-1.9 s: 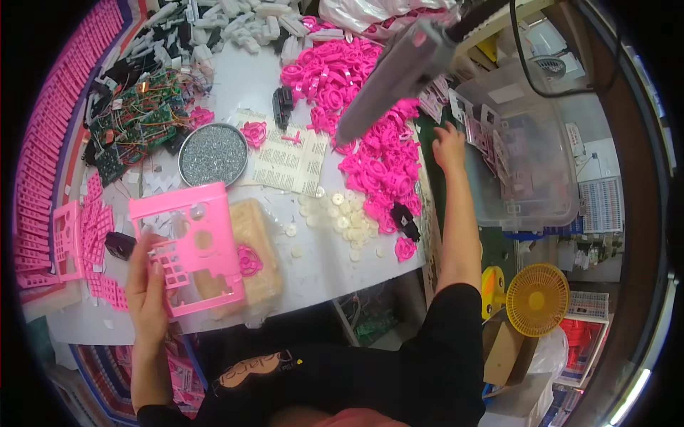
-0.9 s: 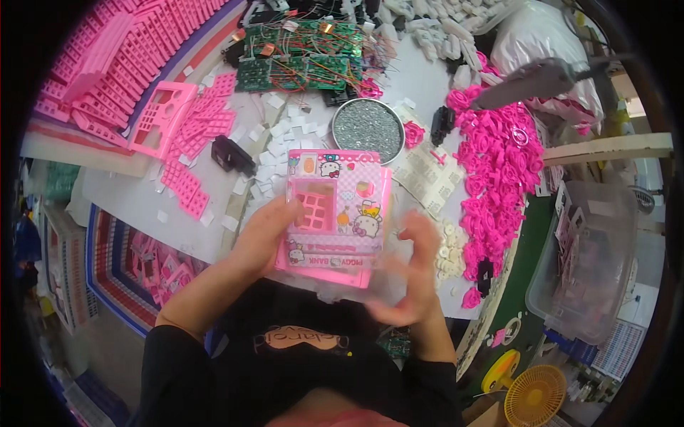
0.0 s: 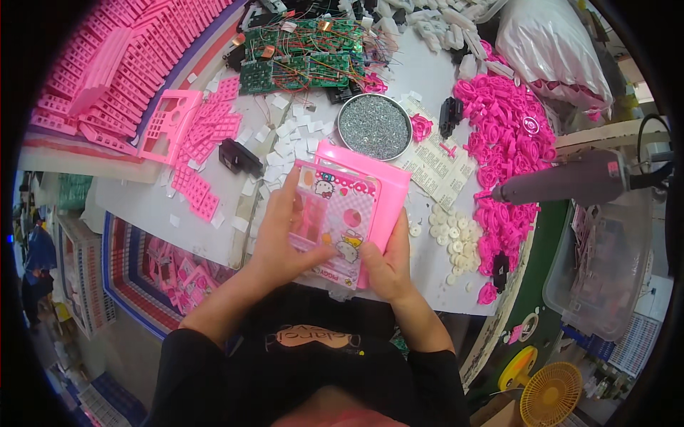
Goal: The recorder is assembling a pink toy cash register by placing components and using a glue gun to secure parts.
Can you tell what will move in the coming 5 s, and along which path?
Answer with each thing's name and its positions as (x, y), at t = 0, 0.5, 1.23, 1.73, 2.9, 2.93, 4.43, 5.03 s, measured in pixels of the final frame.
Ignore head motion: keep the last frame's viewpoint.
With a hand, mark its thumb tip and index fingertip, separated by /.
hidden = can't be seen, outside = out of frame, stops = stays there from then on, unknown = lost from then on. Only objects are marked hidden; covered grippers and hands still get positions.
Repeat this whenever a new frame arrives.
pink plastic toy front panel: (356, 210) (339, 218) (341, 201) (353, 192) (351, 223) stops
printed cartoon faceplate: (333, 222) (326, 229) (333, 212) (345, 204) hidden hidden hidden hidden
gray hanging electric screwdriver: (564, 181) (564, 181) (564, 181) (564, 181) (564, 181) (564, 181) (564, 181) (564, 123)
left hand: (332, 252)/(292, 169) (331, 257)/(287, 180) (275, 182)/(284, 180) (284, 173)/(299, 187) (336, 277)/(350, 244) (335, 278)/(350, 245) (356, 205)/(359, 185) (379, 136)/(369, 135)
right hand: (360, 245)/(376, 194) (343, 257)/(360, 194) (355, 261)/(360, 213) (357, 258)/(367, 209) (434, 217)/(437, 199) (435, 221)/(437, 204) (376, 234)/(379, 225) (561, 125)/(567, 108)

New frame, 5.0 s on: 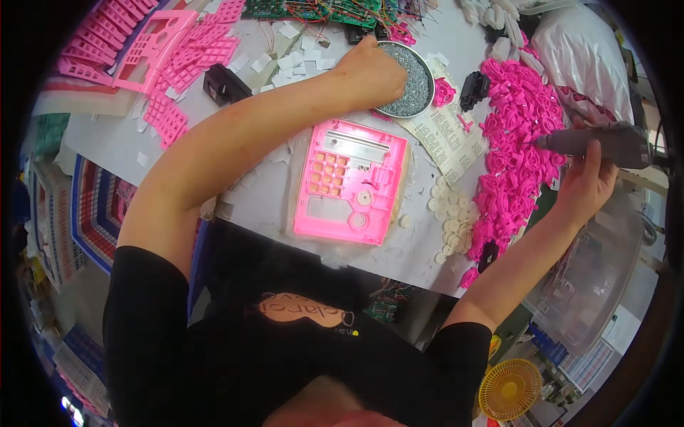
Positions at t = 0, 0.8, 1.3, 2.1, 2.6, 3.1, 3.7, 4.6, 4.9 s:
gray hanging electric screwdriver: (598, 144) (494, 264) (444, 248) (565, 190) (590, 112) stops
pink keypad button sheet: hidden hidden hidden (214, 51) (207, 48) (308, 208) (320, 175) (323, 182) (324, 185)
left hand: (395, 90)/(383, 87) (358, 218)/(363, 204) (349, 216)/(352, 211) (208, 62)/(212, 51) (214, 60)/(218, 43) (298, 212)/(309, 197) (277, 160)/(285, 126) outside outside
right hand: (594, 144)/(601, 130) (439, 265)/(467, 227) (374, 220)/(400, 208) (520, 160)/(550, 145) (530, 194)/(582, 211) (326, 222)/(326, 200) (345, 173)/(349, 154) (302, 242)/(321, 168) (310, 234)/(335, 150)

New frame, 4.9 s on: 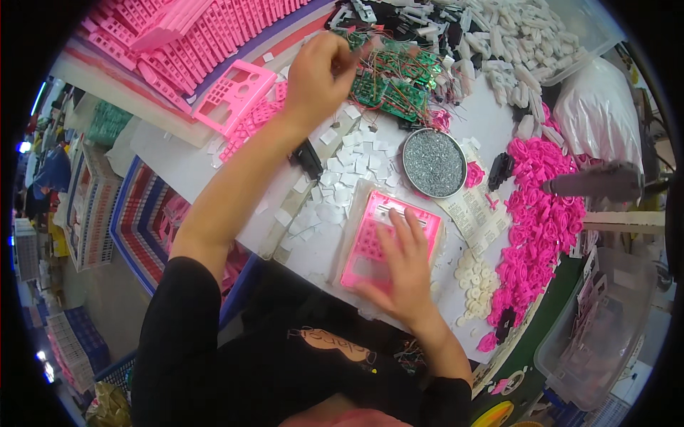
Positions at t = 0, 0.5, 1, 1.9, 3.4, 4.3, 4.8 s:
brown-backed circuit board with wires: (361, 53) (381, 212) (345, 214) (344, 237) (381, 242) stops
left hand: (357, 69)/(348, 64) (348, 237)/(346, 198) (342, 226)/(358, 204) (341, 248)/(351, 246) (335, 266)/(336, 253) (427, 174)/(427, 169) (439, 166)/(432, 161)
right hand: (355, 285)/(384, 220) (407, 221)/(403, 199) (431, 229)/(413, 225) (475, 279)/(458, 290) (388, 236)/(393, 220) (375, 272)/(385, 241) (536, 264)/(567, 245)

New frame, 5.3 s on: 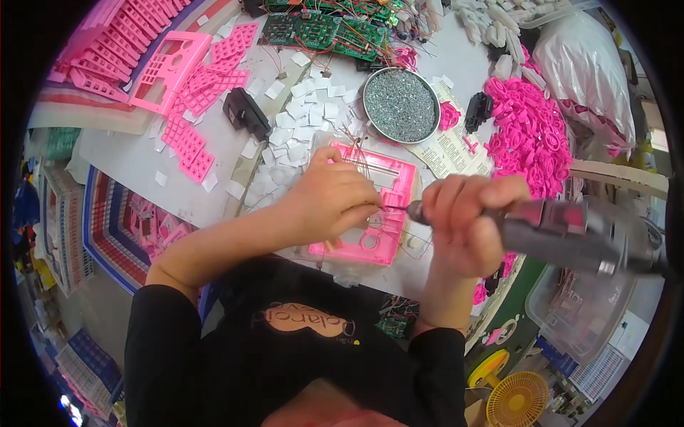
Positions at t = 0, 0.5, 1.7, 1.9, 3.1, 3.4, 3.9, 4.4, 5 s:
gray hanging electric screwdriver: (529, 228) (517, 256) (453, 211) (443, 215) (439, 248) (408, 265) (455, 258) (445, 208) (458, 221)
left hand: (371, 211)/(374, 205) (380, 211)/(381, 202) (343, 210)/(340, 205) (338, 222)/(337, 216) (393, 100)/(387, 104) (396, 87)/(392, 86) (335, 222)/(333, 217) (310, 189)/(302, 190) (327, 207)/(326, 202)
right hand: (480, 225)/(491, 182) (471, 250)/(488, 218) (379, 195)/(398, 183) (368, 195)/(386, 184) (360, 241)/(379, 223) (336, 244)/(354, 233) (384, 264)/(399, 228) (357, 202)/(376, 179) (367, 225)/(382, 192)

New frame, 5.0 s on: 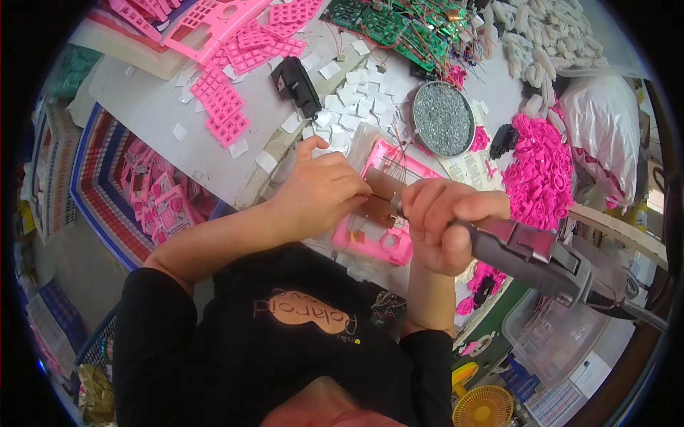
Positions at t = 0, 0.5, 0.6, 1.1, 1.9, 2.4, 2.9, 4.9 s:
gray hanging electric screwdriver: (502, 243) (517, 266) (542, 246) (606, 191) (606, 191) (577, 241) (581, 180) (467, 264)
left hand: (360, 200)/(362, 195) (352, 249)/(350, 224) (344, 256)/(343, 232) (316, 221)/(317, 210) (320, 194)/(318, 194) (339, 181)/(363, 148) (583, 232)/(611, 167) (348, 217)/(358, 209)
right hand: (436, 232)/(452, 205) (476, 243)/(503, 221) (508, 233)/(544, 209) (363, 233)/(372, 218) (546, 241)/(574, 247) (547, 226)/(573, 173) (528, 159)/(544, 151) (396, 237)/(419, 223)

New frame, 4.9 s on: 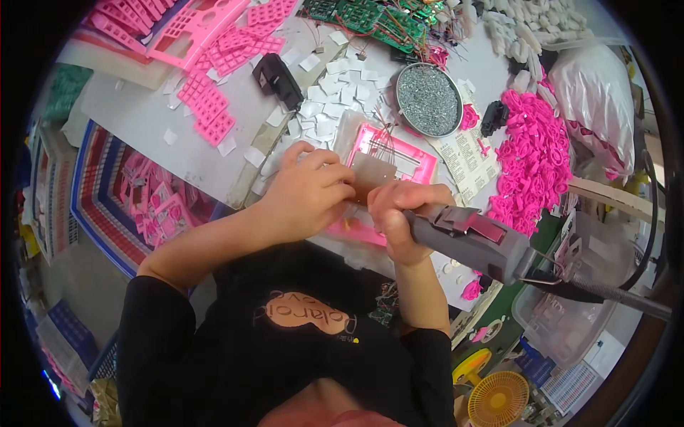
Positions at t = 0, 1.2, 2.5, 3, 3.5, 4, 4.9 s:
pink plastic toy front panel: (381, 185) (381, 185) (381, 185) (381, 185) (381, 185) (384, 204) (378, 185)
gray hanging electric screwdriver: (460, 236) (488, 208) (476, 182) (474, 188) (586, 178) stops
pink keypad button sheet: hidden hidden hidden hidden hidden (374, 196) (361, 173)
brown-backed circuit board with wires: (370, 177) (370, 177) (370, 177) (370, 177) (370, 177) (391, 223) (390, 339)
left hand: (338, 204)/(348, 195) (362, 194)/(355, 186) (313, 155)/(312, 160) (338, 176)/(341, 166) (363, 125)/(355, 122) (445, 103)/(451, 85) (370, 141)/(382, 118)
right hand: (383, 215)/(405, 198) (419, 174)/(442, 166) (387, 151)/(407, 136) (378, 150)/(402, 146) (400, 177)/(430, 134) (414, 216)/(414, 207) (403, 325)/(400, 325)

